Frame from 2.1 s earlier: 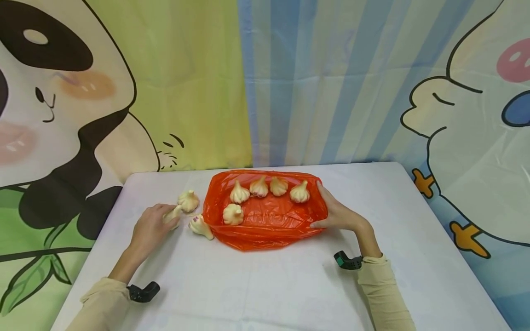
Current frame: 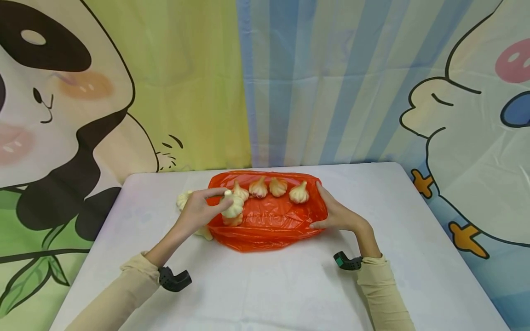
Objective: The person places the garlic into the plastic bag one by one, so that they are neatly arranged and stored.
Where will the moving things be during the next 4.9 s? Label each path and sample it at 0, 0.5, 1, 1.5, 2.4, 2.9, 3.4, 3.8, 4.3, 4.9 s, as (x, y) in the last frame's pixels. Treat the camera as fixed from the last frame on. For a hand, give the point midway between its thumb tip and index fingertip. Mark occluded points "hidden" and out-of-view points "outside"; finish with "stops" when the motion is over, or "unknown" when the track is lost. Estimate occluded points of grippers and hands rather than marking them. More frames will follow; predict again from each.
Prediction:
white garlic bulb: (233, 205) (257, 203) (266, 205) (261, 210) (256, 213) stops
white garlic bulb: (184, 200) (184, 200) (184, 200) (184, 200) (184, 200) (186, 201) (188, 201) (187, 198) (184, 188) (199, 183)
left hand: (229, 197) (255, 198) (266, 201) (261, 203) (253, 206) (205, 194) (186, 195) (182, 193) (178, 183) (193, 180)

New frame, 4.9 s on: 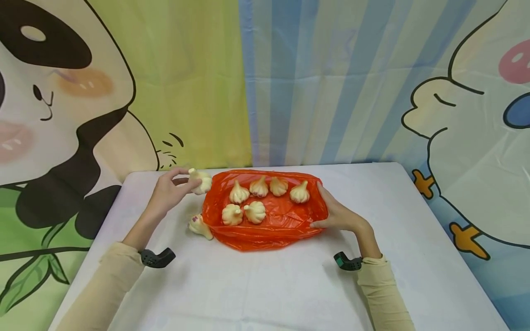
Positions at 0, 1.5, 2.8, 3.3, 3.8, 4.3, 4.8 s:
white garlic bulb: (200, 182) (275, 198) (283, 214) stops
white garlic bulb with purple base: (200, 226) (200, 226) (200, 226) (200, 226) (200, 226) (201, 226) (194, 215)
left hand: (194, 179) (272, 195) (282, 206) (209, 206) (191, 224) (194, 228) (189, 219)

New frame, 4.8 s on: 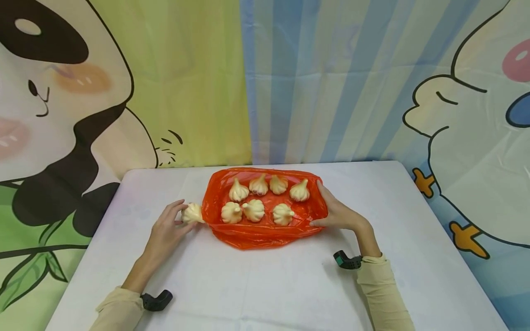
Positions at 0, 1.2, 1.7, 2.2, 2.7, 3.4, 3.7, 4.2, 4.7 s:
white garlic bulb with purple base: (193, 214) (177, 204) (196, 201) (261, 202) (305, 203) (310, 208) (310, 210) (306, 207) (302, 205)
left hand: (188, 217) (174, 203) (189, 201) (259, 199) (305, 197) (310, 203) (311, 205) (308, 201) (275, 184)

